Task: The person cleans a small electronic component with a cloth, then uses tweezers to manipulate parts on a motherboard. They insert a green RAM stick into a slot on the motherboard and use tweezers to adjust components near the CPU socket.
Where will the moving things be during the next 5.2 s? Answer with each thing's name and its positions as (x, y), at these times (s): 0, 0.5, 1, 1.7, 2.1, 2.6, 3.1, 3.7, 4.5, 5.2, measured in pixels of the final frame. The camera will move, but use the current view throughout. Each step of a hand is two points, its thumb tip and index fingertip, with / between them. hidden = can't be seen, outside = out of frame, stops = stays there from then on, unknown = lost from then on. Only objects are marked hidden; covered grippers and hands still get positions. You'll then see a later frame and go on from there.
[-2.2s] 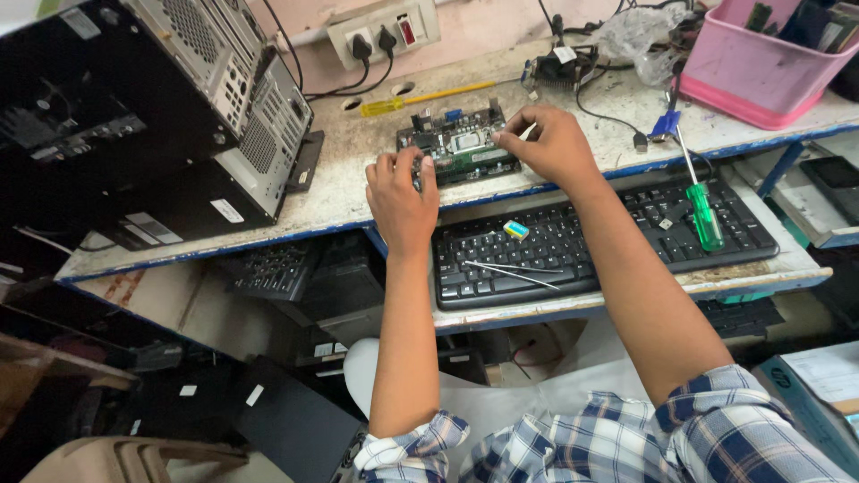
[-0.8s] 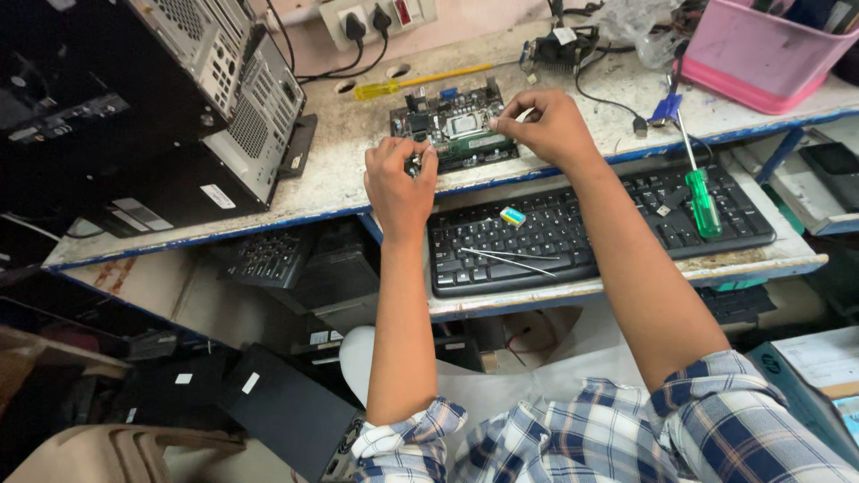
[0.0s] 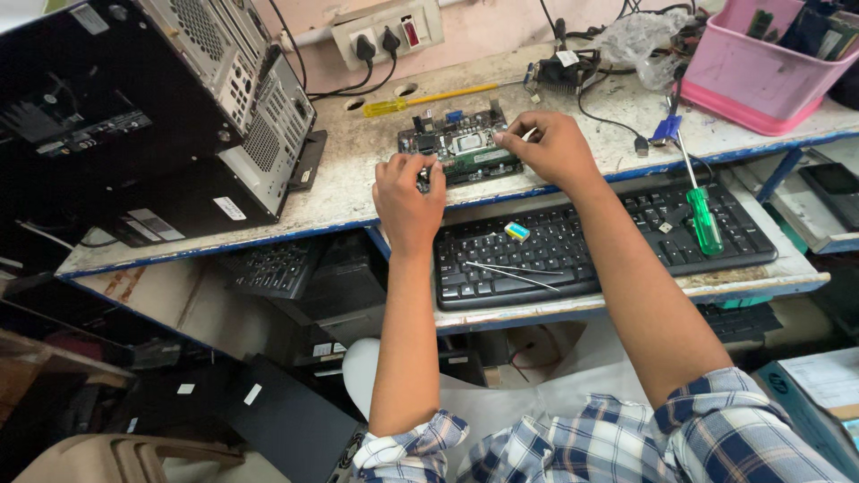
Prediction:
green RAM stick: (475, 161) (476, 161) (474, 160) (472, 161) (468, 163) (467, 151) (479, 107) (472, 115) (476, 121) (483, 115)
left hand: (438, 167)/(433, 162) (435, 169)/(433, 163) (435, 170)/(433, 164) (435, 168)/(430, 164) (436, 167)/(430, 161) (444, 162)/(443, 152) (479, 185)/(467, 161) (417, 168)/(416, 160) (418, 171)/(418, 165) (419, 175)/(418, 167)
right hand: (498, 140)/(511, 141) (498, 141)/(509, 141) (498, 139)/(506, 136) (496, 139)/(510, 142) (489, 161)/(497, 149) (490, 138)/(489, 124) (480, 143)/(480, 120) (505, 132)/(498, 108) (516, 127)/(511, 111) (521, 131)/(512, 118)

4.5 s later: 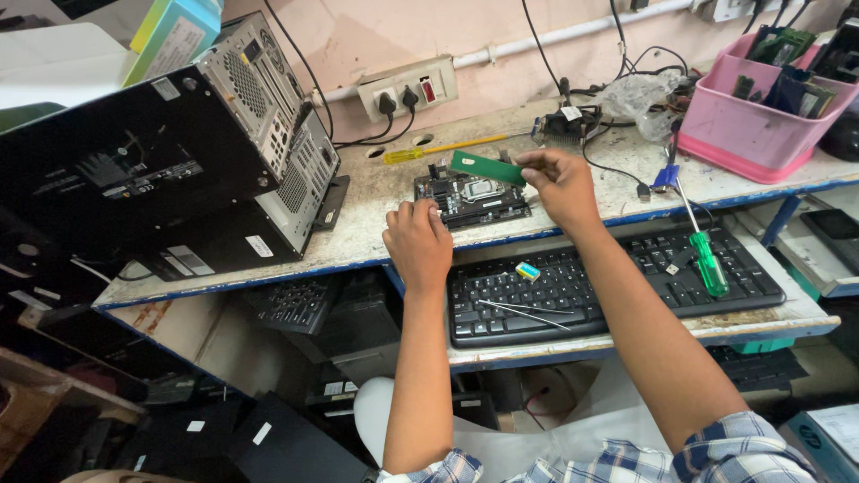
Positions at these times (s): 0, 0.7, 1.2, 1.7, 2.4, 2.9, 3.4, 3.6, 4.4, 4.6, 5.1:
green RAM stick: (487, 168) (494, 162) (500, 157) (502, 144) (484, 174) (482, 174) (480, 178) (478, 181) (485, 175) (484, 177) (479, 185)
right hand: (525, 173)/(520, 159) (529, 177)/(521, 165) (532, 176)/(525, 165) (533, 168)/(530, 155) (523, 183)/(514, 172) stops

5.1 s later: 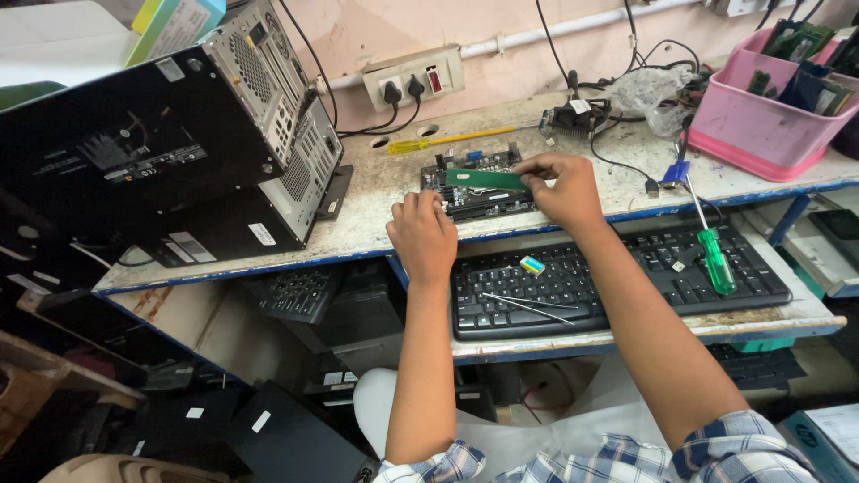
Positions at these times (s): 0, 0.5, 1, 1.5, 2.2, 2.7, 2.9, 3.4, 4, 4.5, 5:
green RAM stick: (485, 178) (480, 187) (479, 190) (478, 193) (481, 193) (481, 194) (480, 193) (481, 194) (481, 195) (490, 192) (488, 196)
left hand: (437, 208)/(438, 201) (435, 215)/(439, 204) (434, 215)/(437, 207) (432, 215)/(436, 206) (433, 215)/(438, 196) (434, 215)/(439, 190) (434, 215)/(439, 190) (434, 213)/(441, 192) (444, 210)/(450, 188) (456, 204)/(459, 190) (456, 204)/(457, 191)
right hand: (527, 178)/(519, 169) (523, 182)/(514, 173) (520, 182)/(511, 174) (521, 185)/(510, 177) (521, 185)/(510, 178) (521, 183)/(511, 176) (521, 184)/(511, 177) (521, 184)/(510, 177) (514, 180)/(509, 174) (506, 187)/(508, 181) (507, 190)/(509, 182)

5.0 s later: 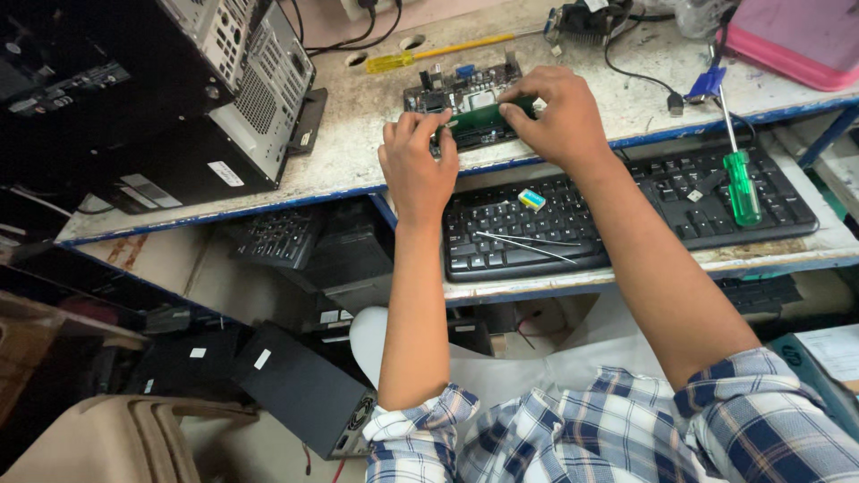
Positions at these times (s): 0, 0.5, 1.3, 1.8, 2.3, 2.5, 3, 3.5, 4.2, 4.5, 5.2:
green RAM stick: (483, 119) (480, 121) (472, 128) (455, 128) (430, 127) (425, 117) (426, 102) stops
metal tweezers: (528, 244) (528, 244) (528, 244) (528, 244) (528, 244) (528, 244) (528, 244) (528, 244) (528, 244) (528, 244) (485, 225)
left hand: (446, 131)/(447, 115) (437, 125)/(422, 110) (437, 125)/(413, 114) (442, 129)/(411, 106) (443, 123)/(409, 104) (447, 122)/(414, 101) (439, 137)/(430, 115) (439, 140)/(433, 121) (446, 132)/(443, 126) (429, 128)/(422, 121) (432, 125)/(423, 121)
right hand: (504, 112)/(507, 102) (505, 96)/(520, 81) (506, 91)/(520, 90) (506, 97)/(528, 69) (507, 92)/(522, 90) (507, 92)/(521, 89) (491, 110)/(508, 111) (483, 130)/(492, 106) (478, 169)/(488, 153) (445, 213)/(459, 202) (513, 241)/(481, 227)

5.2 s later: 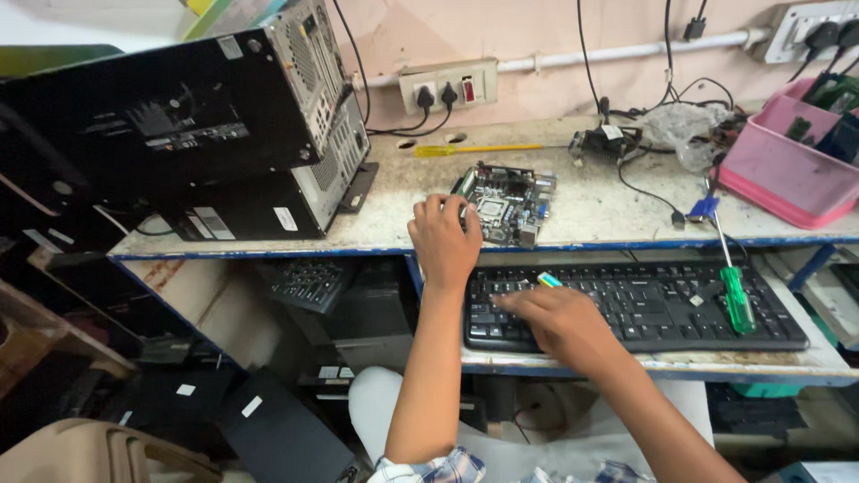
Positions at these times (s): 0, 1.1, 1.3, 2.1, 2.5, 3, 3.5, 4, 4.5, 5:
metal tweezers: (507, 301) (547, 202) (531, 215) (548, 180) (530, 197) (546, 187) (555, 183) stops
left hand: (471, 209)/(463, 204) (542, 241)/(528, 218) (526, 233)/(517, 229) (496, 207)/(483, 194) (469, 214)/(443, 190) (472, 215)/(459, 209) stops
right hand: (532, 320)/(504, 301) (585, 155)/(574, 158) (561, 168)/(549, 161) (528, 186)/(528, 182) (512, 205)/(515, 194) (528, 187)/(528, 191) (535, 179)/(532, 193) (539, 177)/(536, 192) (541, 177)/(534, 189) (543, 175)/(536, 185)

